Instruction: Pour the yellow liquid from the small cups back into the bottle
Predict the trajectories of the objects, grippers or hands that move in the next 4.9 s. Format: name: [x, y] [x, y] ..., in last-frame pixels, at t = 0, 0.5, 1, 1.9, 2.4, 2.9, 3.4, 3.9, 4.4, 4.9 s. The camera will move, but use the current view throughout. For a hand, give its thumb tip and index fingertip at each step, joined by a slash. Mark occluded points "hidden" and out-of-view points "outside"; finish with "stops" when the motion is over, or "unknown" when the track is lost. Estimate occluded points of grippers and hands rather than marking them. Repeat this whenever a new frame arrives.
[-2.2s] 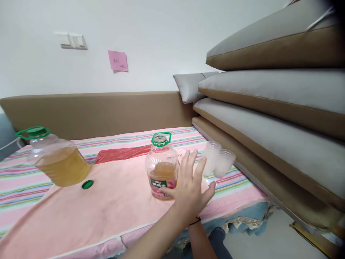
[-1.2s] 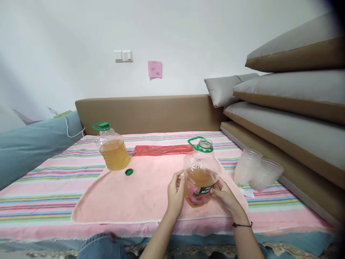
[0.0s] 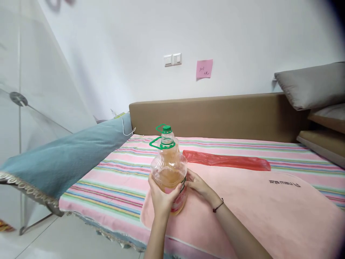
large plastic bottle with pink label: [170, 176] [163, 174] [164, 173] [166, 174] [163, 174] [165, 170] stops
green bottle cap: [186, 176] [186, 176] [187, 145] [161, 146] [162, 139] stops
left hand: [179, 182]/[156, 170] [174, 179]/[148, 174] [176, 181]/[148, 175] [176, 183]/[148, 176] [174, 181]/[144, 174] [226, 205]/[224, 207] [237, 182]/[244, 212] [227, 181]/[241, 211] [233, 184]/[242, 214] [235, 185]/[241, 213]
right hand: [184, 184]/[177, 167] [182, 175]/[184, 167] [179, 154]/[188, 143] [161, 157]/[156, 148] [226, 161]/[220, 157] outside [280, 181]/[272, 207] [277, 185]/[277, 216] [284, 189]/[285, 220] [292, 193]/[294, 224]

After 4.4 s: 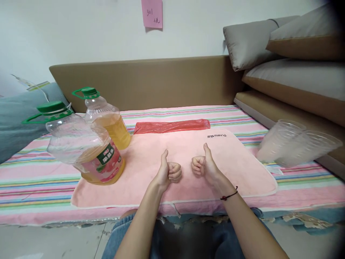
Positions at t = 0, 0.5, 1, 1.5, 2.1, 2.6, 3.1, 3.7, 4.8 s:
large plastic bottle with pink label: [86, 148] [86, 148] [86, 148] [86, 148] [86, 148] [86, 148] [84, 158] [86, 156] [82, 155]
green bottle cap: [51, 107] [51, 107] [51, 107] [51, 107] [51, 107] [51, 107] [53, 116] [56, 116] [128, 157]
left hand: [166, 148]/[169, 172] [167, 149]/[170, 172] [167, 149]/[170, 172] [168, 150]/[173, 174] [166, 151]/[171, 176] [151, 167]/[145, 166] [108, 169]/[51, 176] [108, 169]/[59, 171] [108, 168]/[61, 169]
right hand: [204, 143]/[201, 166] [206, 144]/[205, 168] [205, 145]/[205, 168] [203, 146]/[204, 170] [204, 147]/[203, 171] [174, 162]/[176, 163] [39, 118]/[47, 104] [38, 122]/[50, 93] [122, 162]/[129, 147]

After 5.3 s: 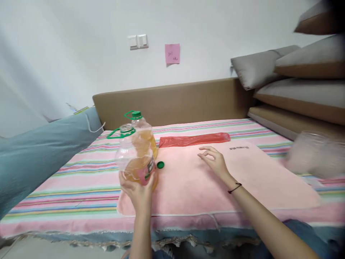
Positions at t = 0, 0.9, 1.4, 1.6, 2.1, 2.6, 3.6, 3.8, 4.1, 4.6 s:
large plastic bottle with pink label: [136, 161] [229, 158] stops
clear plastic cup: [306, 150] [306, 150] [305, 139] [306, 138] [290, 137] [295, 139] [304, 134] [294, 123] [240, 154] [225, 169]
left hand: [154, 172]/[119, 171] [297, 163]/[290, 142] [327, 145]/[297, 121] [328, 143]/[298, 120] [316, 137]/[278, 121] [319, 141]/[283, 121] [343, 142]/[304, 114] [325, 123]/[281, 104] [262, 158]/[237, 136] [240, 178]/[220, 156]
right hand: [199, 154]/[202, 159] [339, 161]/[333, 163] [323, 160]/[316, 159] [320, 160]/[312, 158] [292, 162]/[303, 153] [293, 160]/[306, 155] [321, 149]/[337, 144] [321, 152]/[339, 144] [327, 154]/outside [294, 163]/[304, 151]

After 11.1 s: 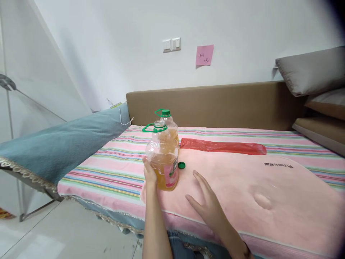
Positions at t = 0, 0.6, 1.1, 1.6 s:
large plastic bottle with pink label: [163, 159] [160, 162] [186, 165] [202, 174]
left hand: [142, 157]/[155, 154] [140, 161]/[158, 157] [183, 178]/[176, 161] [210, 193]/[187, 165]
right hand: [189, 194]/[194, 174] [161, 186]/[176, 155] [191, 198]/[192, 163] [211, 208]/[210, 175]

